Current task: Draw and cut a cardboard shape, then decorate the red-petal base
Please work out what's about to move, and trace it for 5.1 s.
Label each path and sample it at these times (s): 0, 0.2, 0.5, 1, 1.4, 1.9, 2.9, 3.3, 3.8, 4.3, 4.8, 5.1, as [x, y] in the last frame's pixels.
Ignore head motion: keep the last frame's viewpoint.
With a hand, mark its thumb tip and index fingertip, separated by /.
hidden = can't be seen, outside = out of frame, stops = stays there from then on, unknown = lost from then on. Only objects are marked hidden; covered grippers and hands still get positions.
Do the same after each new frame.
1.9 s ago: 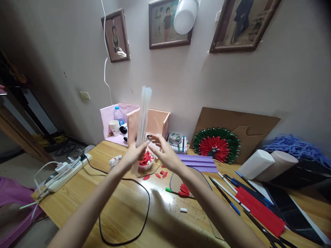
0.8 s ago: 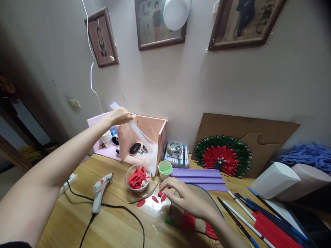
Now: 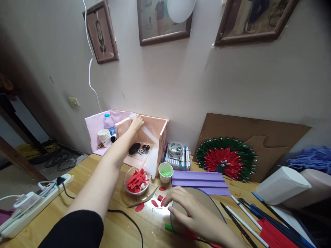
left hand: [145, 127]/[145, 123] [140, 125]/[142, 122] [138, 127]/[143, 120] outside outside outside outside outside outside outside outside outside
right hand: [171, 208]/[165, 209] [168, 210]/[162, 212] [167, 217]/[160, 221] [240, 232]/[234, 229] outside outside outside outside outside outside outside outside

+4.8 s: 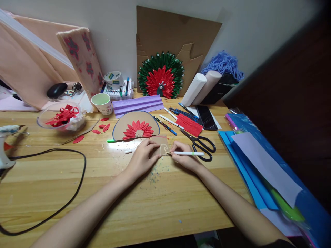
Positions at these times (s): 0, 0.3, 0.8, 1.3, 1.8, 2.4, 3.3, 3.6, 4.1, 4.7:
small cardboard piece with drawn outline: [162, 147] [162, 147] [163, 147] [158, 137] [135, 128] [136, 130] [168, 154] [168, 150] [168, 151] [171, 148]
white marker: [186, 153] [186, 153] [186, 150] [182, 141] [151, 128] [149, 128] [197, 145] [192, 152] [193, 149] [189, 149]
left hand: [161, 155]/[163, 146] [161, 155]/[162, 146] [159, 150]/[156, 140] [152, 138]/[151, 135] [109, 137]/[114, 135] [114, 140]/[119, 137] [161, 149]/[161, 144] [162, 146]/[162, 142] [159, 143]/[162, 140] [160, 147]/[164, 141]
right hand: [171, 153]/[173, 154] [171, 154]/[173, 155] [174, 142]/[171, 141] [162, 138]/[169, 137] [137, 129]/[145, 124] [139, 128]/[145, 125] [185, 136]/[177, 136] [174, 149]/[175, 149] [179, 140]/[177, 140] [178, 141]/[177, 139]

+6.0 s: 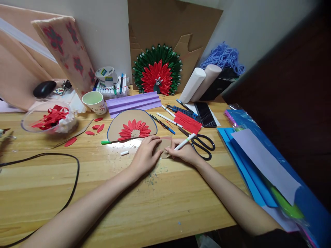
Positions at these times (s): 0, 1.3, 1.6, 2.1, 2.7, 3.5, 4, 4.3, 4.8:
white marker: [183, 143] [185, 140] [186, 139] [187, 139] stops
right hand: [165, 149]/[174, 153] [167, 140]/[173, 147] [168, 138]/[174, 146] [172, 135]/[178, 145] [174, 136]/[180, 145] [177, 141]/[184, 146] [174, 140]/[181, 147] [172, 137]/[177, 142] [173, 141]/[181, 148]

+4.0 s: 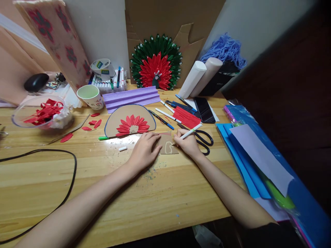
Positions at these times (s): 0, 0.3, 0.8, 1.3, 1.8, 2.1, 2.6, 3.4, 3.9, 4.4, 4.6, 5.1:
right hand: [173, 136]/[180, 142] [171, 132]/[175, 137] [172, 137]/[180, 143] [171, 136]/[178, 144] [170, 137]/[178, 144] [171, 138]/[178, 145] [170, 138]/[177, 144] [169, 136]/[175, 141] [172, 135]/[178, 142] [173, 134]/[178, 141] [175, 136]/[181, 141] [177, 138]/[184, 141]

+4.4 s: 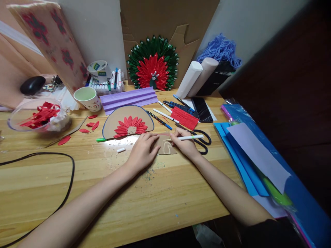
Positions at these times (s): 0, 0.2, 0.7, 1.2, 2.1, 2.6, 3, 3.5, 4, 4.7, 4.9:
right hand: [171, 134]/[176, 141] [173, 136]/[179, 141] [175, 138]/[182, 141] [172, 137]/[179, 142] [171, 138]/[178, 143] [172, 133]/[176, 137] [169, 133]/[176, 140] [168, 135]/[174, 142] [171, 135]/[177, 141] [175, 138]/[182, 141] [176, 139]/[183, 142]

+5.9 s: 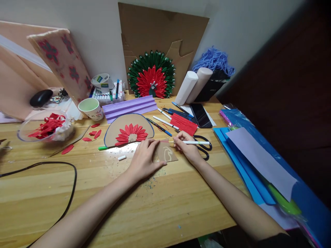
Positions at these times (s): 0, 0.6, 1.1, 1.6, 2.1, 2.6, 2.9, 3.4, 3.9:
small cardboard piece with drawn outline: [167, 152] [155, 135] [156, 137] [169, 147] [164, 149] [166, 153] [167, 153] [162, 146] [161, 145]
white marker: [190, 143] [195, 145] [179, 152] [188, 142] [185, 149] [192, 145] [192, 147] [185, 149] [184, 149]
left hand: [165, 163]/[162, 142] [154, 145]/[156, 141] [152, 142]/[153, 148] [161, 155]/[166, 148] [166, 162]/[160, 137] [163, 166]/[163, 139] [163, 165]/[163, 139] [160, 159]/[157, 134] [159, 157]/[157, 134]
right hand: [174, 137]/[177, 141] [179, 136]/[175, 133] [166, 146]/[164, 140] [176, 139]/[176, 137] [169, 148]/[176, 144] [181, 138]/[179, 134] [176, 141]/[176, 138] [170, 143]/[174, 141] [168, 146]/[171, 143]

